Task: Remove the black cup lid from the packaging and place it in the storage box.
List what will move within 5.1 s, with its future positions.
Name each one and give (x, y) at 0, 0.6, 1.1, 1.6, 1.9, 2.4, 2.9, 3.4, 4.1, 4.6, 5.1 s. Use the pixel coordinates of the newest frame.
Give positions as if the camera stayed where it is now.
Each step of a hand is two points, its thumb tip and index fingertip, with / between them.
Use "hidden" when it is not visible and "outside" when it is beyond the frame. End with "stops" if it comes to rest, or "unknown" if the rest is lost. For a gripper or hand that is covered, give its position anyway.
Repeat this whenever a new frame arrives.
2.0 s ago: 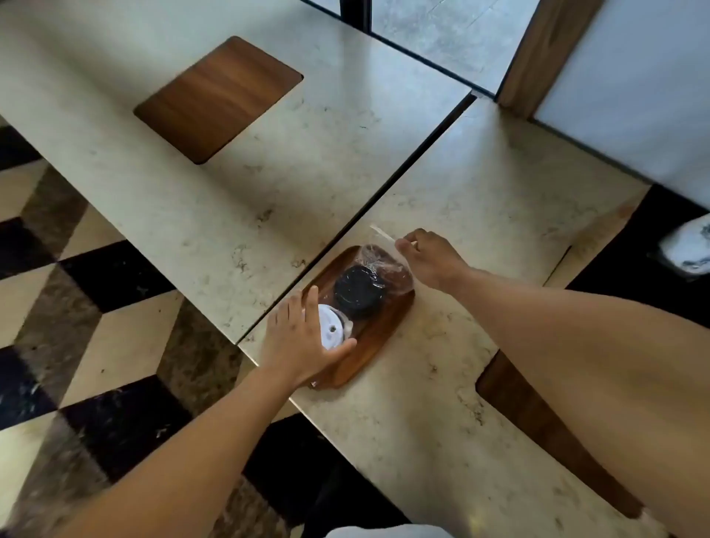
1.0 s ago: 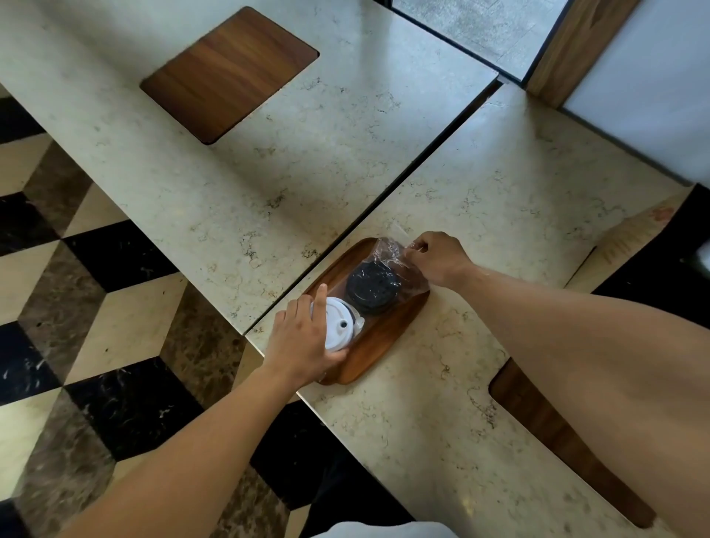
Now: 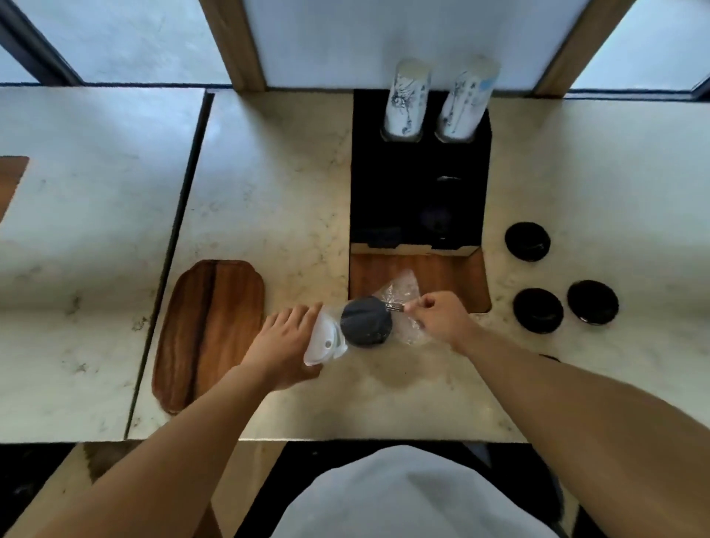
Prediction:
clear plastic bag: (375, 317) (406, 340) (406, 339) (425, 334) (425, 340) (427, 341) (426, 345) (430, 343) (399, 339) (394, 340) (388, 339)
stack of black cup lids: (366, 322) (396, 339) (397, 338) (408, 344) (410, 345) (410, 346) (409, 346) (410, 348) (394, 341) stops
stack of white cup lids: (323, 339) (356, 345) (361, 346) (361, 346) (361, 346) (361, 346) (361, 346) (361, 346) (339, 344) (334, 345) (329, 344)
left hand: (323, 371)/(317, 303) (343, 377)/(348, 303) (390, 347)/(373, 285) (428, 373)/(420, 301) (433, 378)/(414, 303) (429, 378)/(413, 306) (431, 377)/(413, 305) (428, 378)/(412, 308) (394, 375)/(372, 308) (388, 373)/(371, 316) (382, 371)/(367, 318)
right hand: (406, 309)/(416, 324) (433, 335)/(446, 347) (465, 326)/(460, 332) (436, 346)/(451, 348) (439, 357)/(451, 354) (453, 348)/(460, 352) (481, 358)/(486, 367) (474, 319)/(468, 331) (443, 339)/(435, 337) (428, 342)/(428, 344) (421, 344)/(418, 342)

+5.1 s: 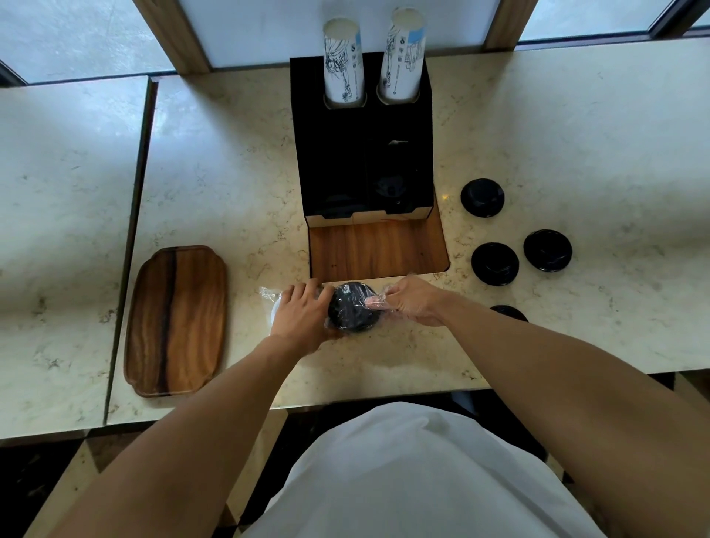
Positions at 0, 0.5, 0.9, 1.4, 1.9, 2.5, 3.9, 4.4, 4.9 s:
clear plastic bag: (349, 305) (343, 305) (345, 303) (343, 304) (345, 300) (349, 292) (341, 293) stops
stack of black cup lids: (354, 307) (363, 303) (390, 296) (391, 297) (409, 284) (406, 212) (391, 174) stops
left hand: (346, 336)/(328, 288) (346, 333)/(326, 294) (346, 328)/(326, 293) (342, 329)/(321, 289) (339, 324)/(317, 287) (332, 318)/(312, 284) stops
right hand: (380, 306)/(379, 306) (377, 300)/(381, 293) (404, 285)/(405, 284) (402, 296)/(405, 285) (423, 278)/(422, 277) (428, 211)/(427, 214) (406, 176)/(403, 194) (405, 175)/(412, 157) (407, 174)/(400, 155)

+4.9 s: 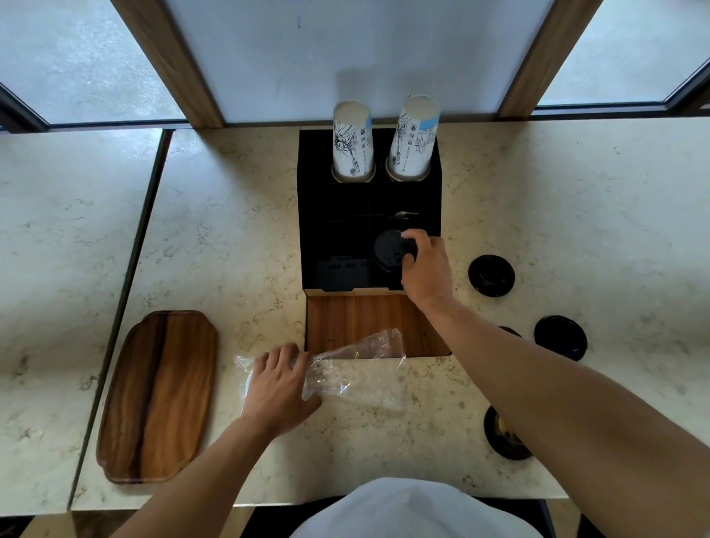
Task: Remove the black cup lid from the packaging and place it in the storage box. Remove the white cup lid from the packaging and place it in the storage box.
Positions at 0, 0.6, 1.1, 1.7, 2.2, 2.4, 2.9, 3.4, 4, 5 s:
left hand: (321, 399)/(304, 360) (321, 397)/(304, 361) (321, 397)/(304, 360) (321, 399)/(305, 362) (322, 398)/(305, 360) (322, 398)/(305, 360) (321, 398)/(306, 360) (321, 399)/(305, 361) (323, 400)/(306, 360) (308, 429)/(268, 362)
right hand: (412, 254)/(405, 233) (389, 279)/(402, 246) (385, 274)/(405, 246) (385, 274)/(403, 246) (383, 272)/(401, 243) (384, 275)/(402, 245) (385, 274)/(407, 248) (387, 275)/(403, 244) (417, 310)/(415, 310) (367, 374)/(352, 370)

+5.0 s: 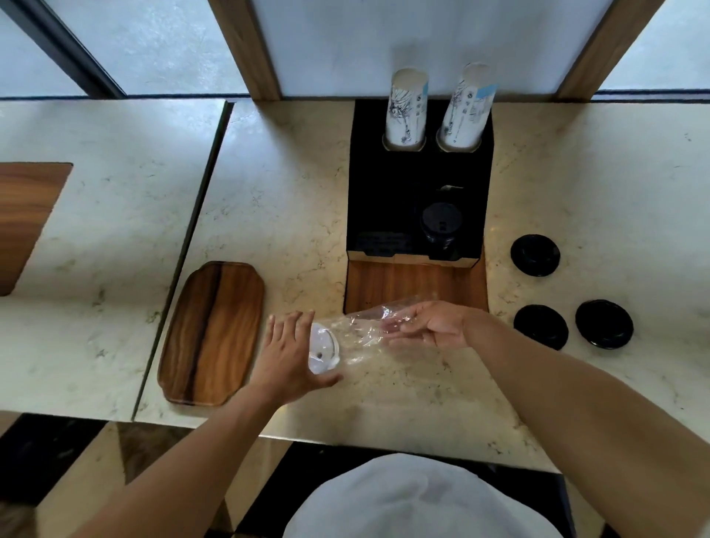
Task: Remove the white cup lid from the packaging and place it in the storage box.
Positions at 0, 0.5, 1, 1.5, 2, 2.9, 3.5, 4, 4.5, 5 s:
clear plastic bag: (361, 335) (366, 333) (373, 331) (377, 335) (384, 337) (355, 347) (336, 354) (326, 347) (295, 349) (287, 314)
stack of white cup lids: (321, 348) (318, 346) (315, 344) (323, 347) (343, 353) (376, 356) (401, 358) (406, 350) (399, 319) (386, 322)

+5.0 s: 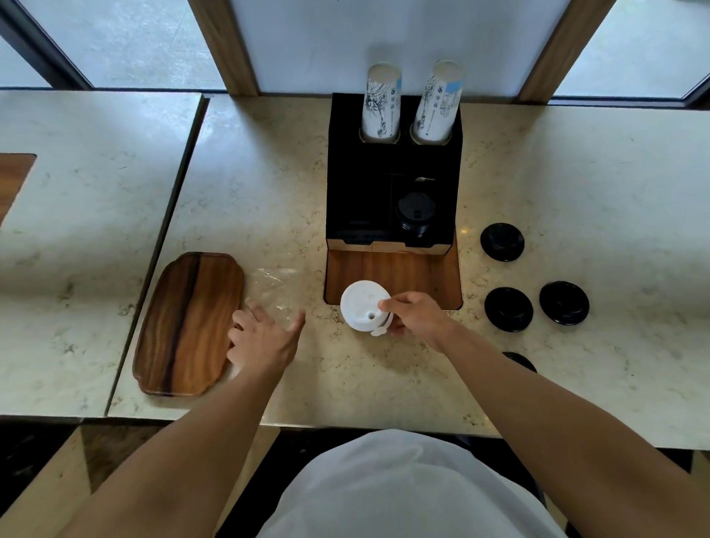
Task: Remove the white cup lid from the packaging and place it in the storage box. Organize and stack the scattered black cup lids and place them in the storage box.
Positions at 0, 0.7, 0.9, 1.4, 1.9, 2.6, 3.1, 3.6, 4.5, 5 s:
clear plastic bag: (266, 311) (265, 295) stops
stack of white cup lids: (366, 306) (363, 296) (361, 282) (358, 226) (355, 208) (357, 213) stops
left hand: (303, 309)/(249, 305) (332, 291)/(306, 288) (346, 280)/(335, 286) (345, 229)/(336, 228) (338, 220)/(347, 224) unknown
right hand: (379, 302)/(386, 306) (375, 296)/(381, 297) (374, 281)/(382, 281) (373, 227)/(386, 223) (371, 212)/(381, 206) unknown

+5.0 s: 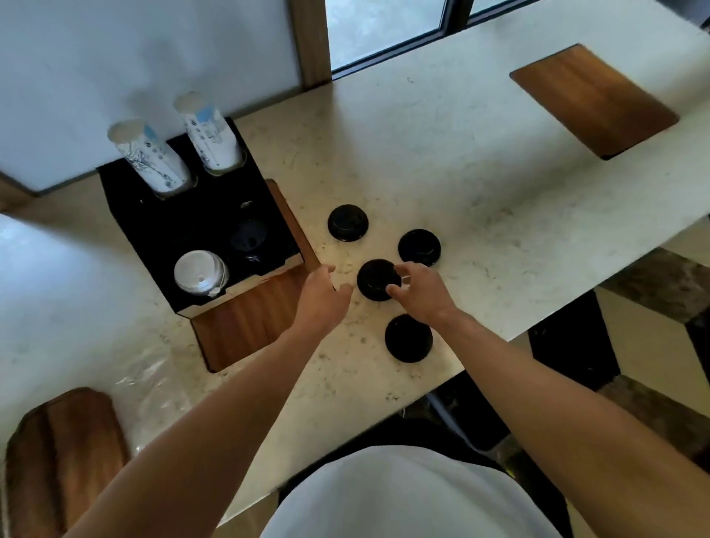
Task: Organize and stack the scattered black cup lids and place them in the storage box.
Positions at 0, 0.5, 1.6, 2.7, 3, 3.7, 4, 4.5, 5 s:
black cup lid: (378, 280) (378, 280) (375, 276) (366, 289) (369, 292) (372, 295) (373, 301) (358, 311) (348, 319)
black cup lid: (419, 247) (419, 247) (418, 248) (370, 284) (370, 288) (372, 292) (373, 299) (359, 309) (349, 317)
black cup lid: (408, 338) (408, 338) (408, 338) (408, 338) (408, 338) (408, 338) (408, 338) (406, 336) (397, 313)
left hand: (347, 284)/(333, 266) (363, 285)/(360, 298) (367, 278)/(363, 268) (345, 282)/(354, 280) (357, 284)/(357, 285) (357, 293)/(360, 290) (358, 297)/(358, 293) (343, 307)/(345, 305) (336, 315)/(334, 310)
right hand: (387, 287)/(396, 267) (403, 288)/(405, 265) (419, 262)/(433, 236) (375, 308)/(373, 252) (373, 312)/(376, 257) (381, 299)/(386, 274) (390, 295)/(389, 282) (394, 345)/(423, 309) (377, 328)/(412, 295)

